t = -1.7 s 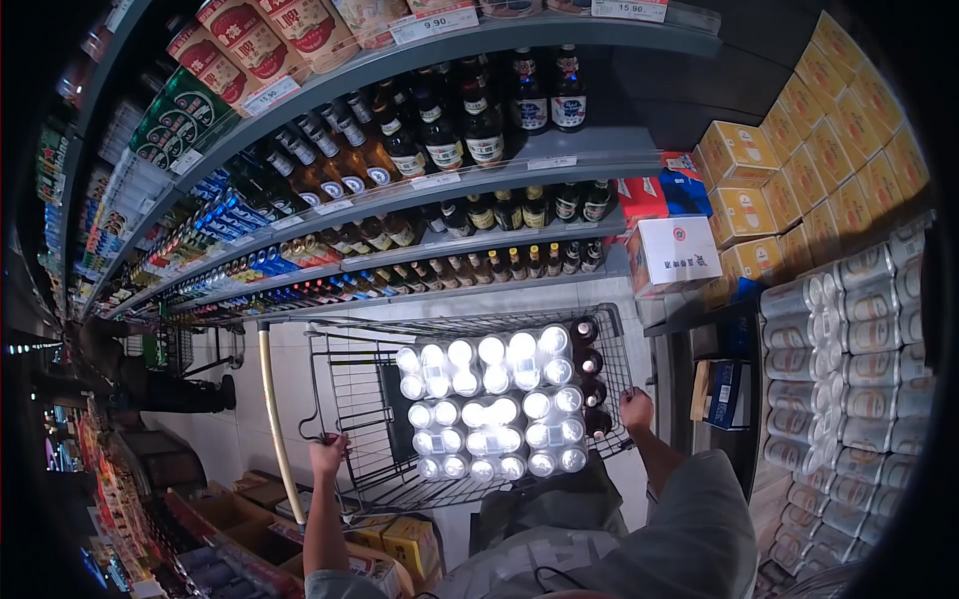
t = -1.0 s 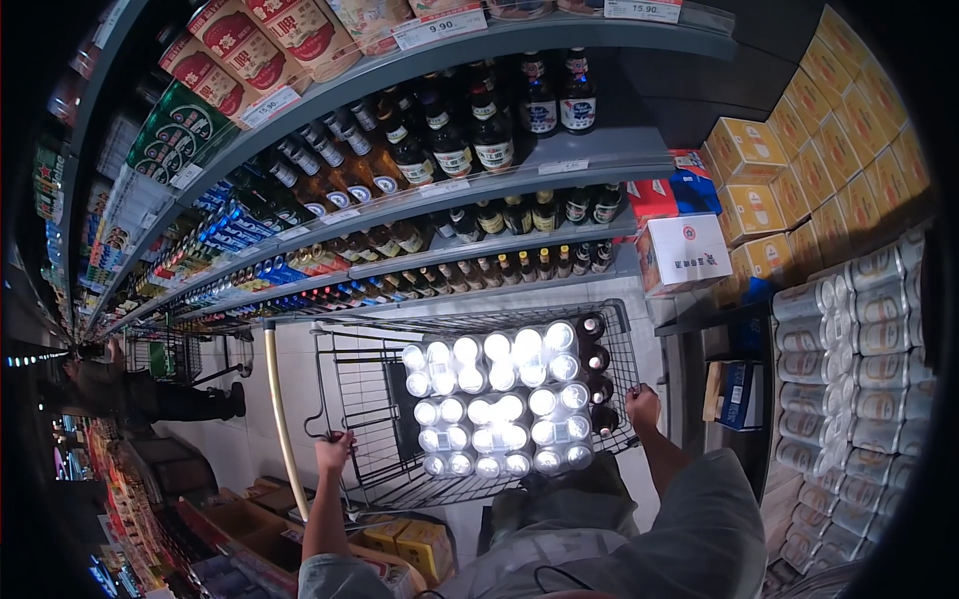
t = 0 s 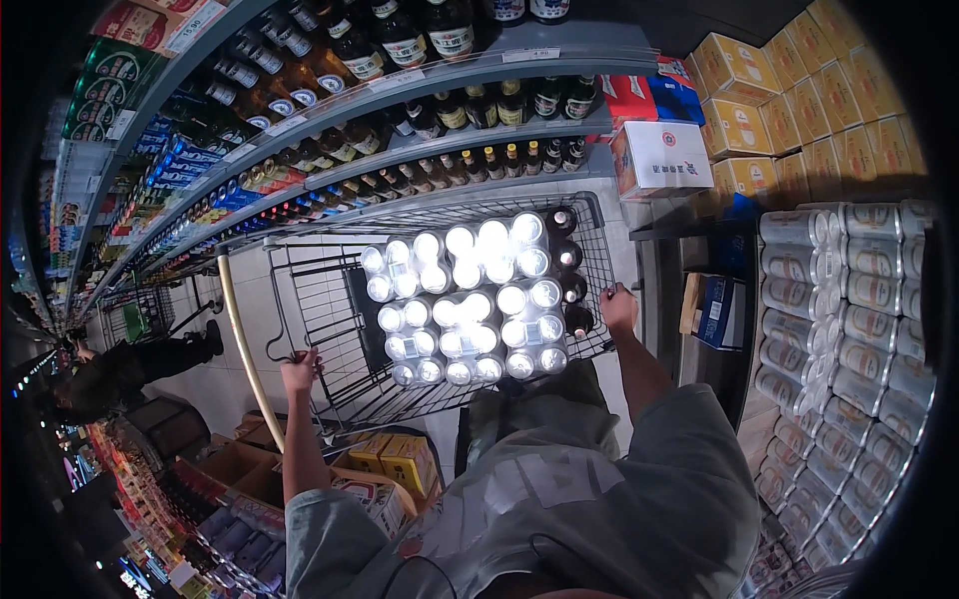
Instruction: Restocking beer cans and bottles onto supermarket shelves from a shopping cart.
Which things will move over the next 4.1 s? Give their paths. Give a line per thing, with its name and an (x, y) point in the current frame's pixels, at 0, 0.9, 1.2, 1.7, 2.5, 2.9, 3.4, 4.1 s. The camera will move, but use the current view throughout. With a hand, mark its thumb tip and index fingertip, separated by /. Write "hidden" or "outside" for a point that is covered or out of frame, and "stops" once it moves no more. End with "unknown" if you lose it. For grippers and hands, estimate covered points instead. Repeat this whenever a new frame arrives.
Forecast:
wire shopping cart with yellow handle: (437, 311) (439, 295) (437, 286) stops
brown Pabst beer bottle: (577, 322) (577, 322) (573, 319) (568, 311) (653, 413) (745, 500) (756, 445) (767, 148)
left hand: (312, 347)/(312, 356) (313, 326)/(313, 333) (310, 316)/(309, 323) (309, 308)/(309, 315) (347, 334)/(318, 332) (689, 461)/(693, 379) (722, 419)/(717, 361) (562, 302)/(516, 280)
right hand: (605, 288)/(612, 293) (604, 285)/(610, 268) (572, 331)/(576, 306) (575, 319)/(574, 308) (659, 373)/(678, 350) (772, 424)/(773, 400) (755, 411)/(762, 365) (725, 115)/(721, 74)

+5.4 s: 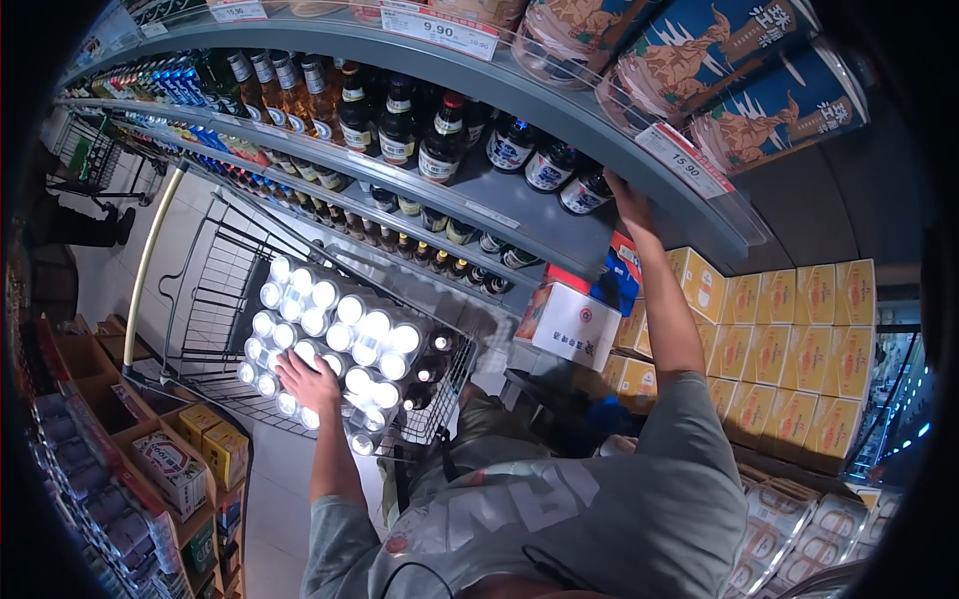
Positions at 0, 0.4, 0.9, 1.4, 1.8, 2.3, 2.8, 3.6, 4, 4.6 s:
brown Pabst beer bottle: (589, 189) (561, 221) stops
brown Pabst beer bottle: (417, 397) (417, 397) (419, 393) (419, 399) (449, 409) (522, 189) (519, 164) (517, 161) stops
left hand: (314, 357)/(287, 351) (327, 357)/(297, 342) (340, 378)/(336, 350) (337, 379)/(335, 351) (340, 378)/(337, 350) (343, 379)/(340, 351) (343, 382)/(339, 353) (342, 385)/(338, 355) stops
right hand: (603, 173)/(616, 158) (572, 317)/(580, 309) (415, 415)/(425, 390) (412, 409)/(419, 392) (439, 417)/(459, 399) (522, 173)/(554, 182) (511, 139)/(536, 147) (508, 124)/(538, 135) (495, 299)/(508, 286) (425, 382)/(438, 357)

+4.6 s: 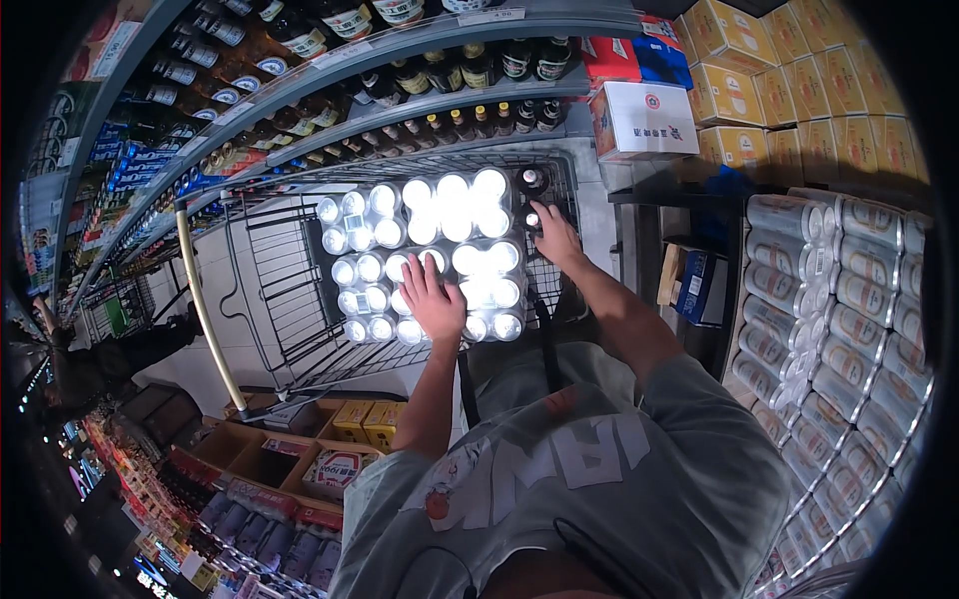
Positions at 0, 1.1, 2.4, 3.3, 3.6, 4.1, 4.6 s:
brown Pabst beer bottle: (533, 220) (547, 236) outside outside stops
right hand: (537, 236)/(536, 204) (547, 250)/(543, 225) outside (532, 195)/(540, 171) (528, 191)/(536, 162) (526, 198)/(534, 181) (522, 196)/(530, 182)

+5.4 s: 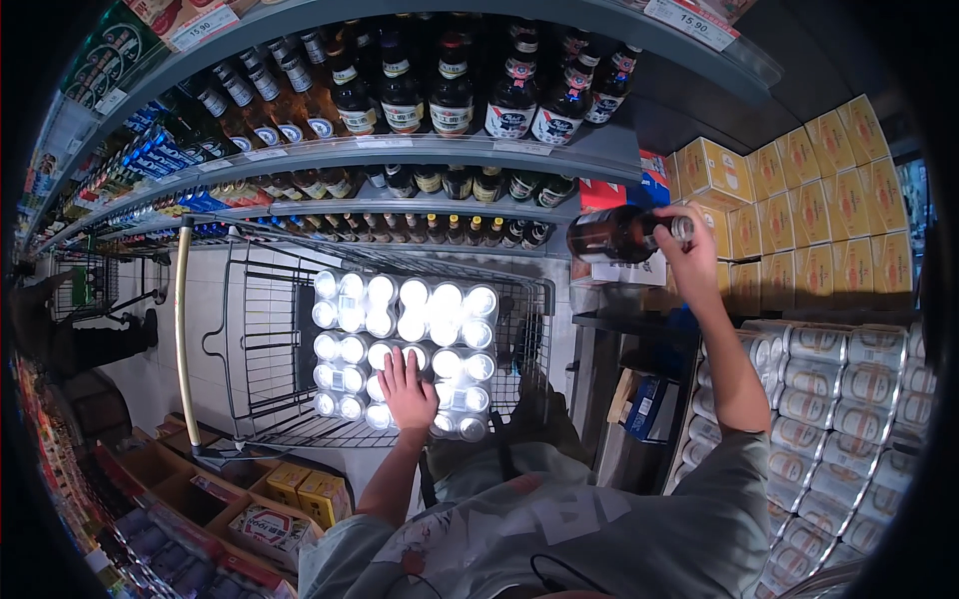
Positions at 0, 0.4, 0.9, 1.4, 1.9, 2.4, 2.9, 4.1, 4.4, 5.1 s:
wire shopping cart with yellow handle: (384, 347) (384, 347) (384, 347) (384, 347) (384, 347) (384, 353) (384, 348) (398, 340) (398, 340) (406, 352)
brown Pabst beer bottle: (622, 235) (644, 126) (627, 119) (613, 116) (590, 119) stops
right hand: (650, 230)/(653, 220) (670, 108)/(671, 101) (641, 90)/(644, 89) (619, 77)/(626, 78) (658, 175)/(645, 173) (557, 373)/(547, 376) (553, 367)/(550, 371) (588, 441)/(584, 440) (591, 460)/(586, 457) (510, 409)/(511, 397)

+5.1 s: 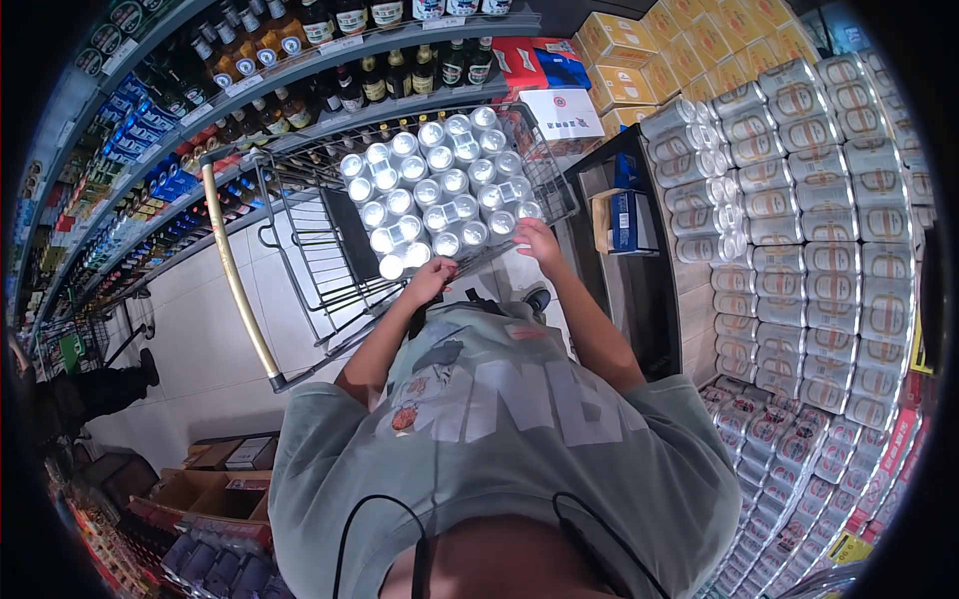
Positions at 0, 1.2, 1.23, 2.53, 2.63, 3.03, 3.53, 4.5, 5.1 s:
shrink-wrapped six-pack of silver beer cans: (506, 195) (506, 193) (506, 193) (567, 208) (581, 226) (658, 328) (737, 336) (732, 292) (725, 293)
left hand: (450, 269)/(454, 267) (509, 242)/(517, 243) (517, 240)/(524, 241) (519, 261)/(519, 258) (521, 267)/(522, 268) (619, 303)/(613, 303) (720, 301)/(716, 296) (667, 295)/(664, 295) (641, 314)/(635, 309)
right hand: (522, 228)/(518, 223) (501, 170)/(491, 165) (499, 172)/(490, 168) (594, 191)/(592, 198) (614, 226)/(613, 231) (672, 359)/(664, 359) (729, 371)/(720, 373) (729, 321)/(724, 330) (841, 413)/(870, 375)

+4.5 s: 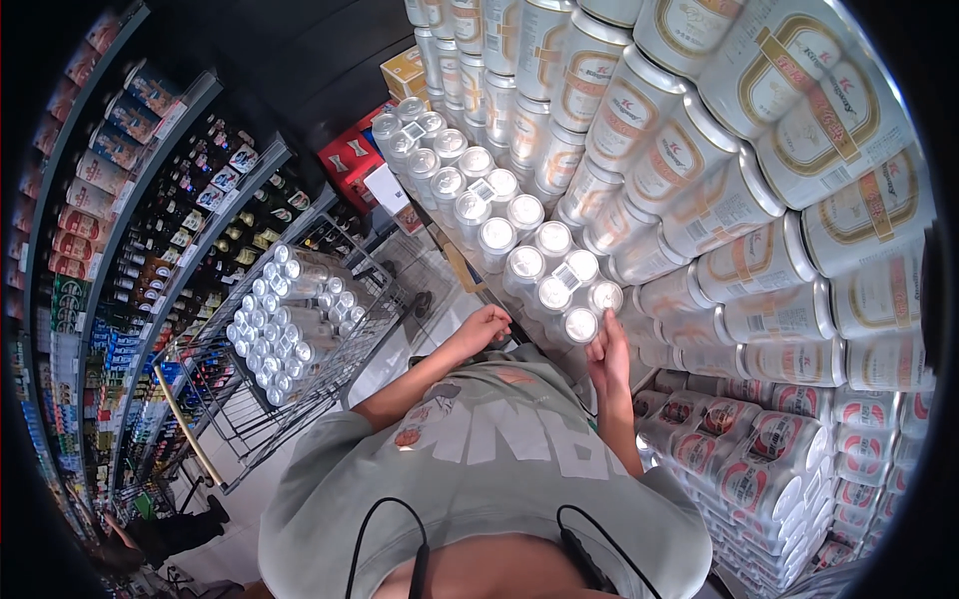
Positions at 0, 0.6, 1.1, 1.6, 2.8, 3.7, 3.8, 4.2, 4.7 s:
shrink-wrapped six-pack of silver beer cans: (289, 356) (289, 356) (289, 356) (289, 356) (307, 341) (304, 358) (318, 370) (434, 472) (546, 453)
left hand: (506, 323)/(510, 323) (493, 356)/(491, 351) (424, 390)/(424, 390) (403, 384)/(402, 375) (333, 366)/(337, 357) (324, 403)/(323, 408) (323, 412)/(321, 418) (396, 452)/(392, 452) (509, 404)/(506, 404)
right hand: (609, 312)/(605, 328) (768, 487)/(854, 352) unknown

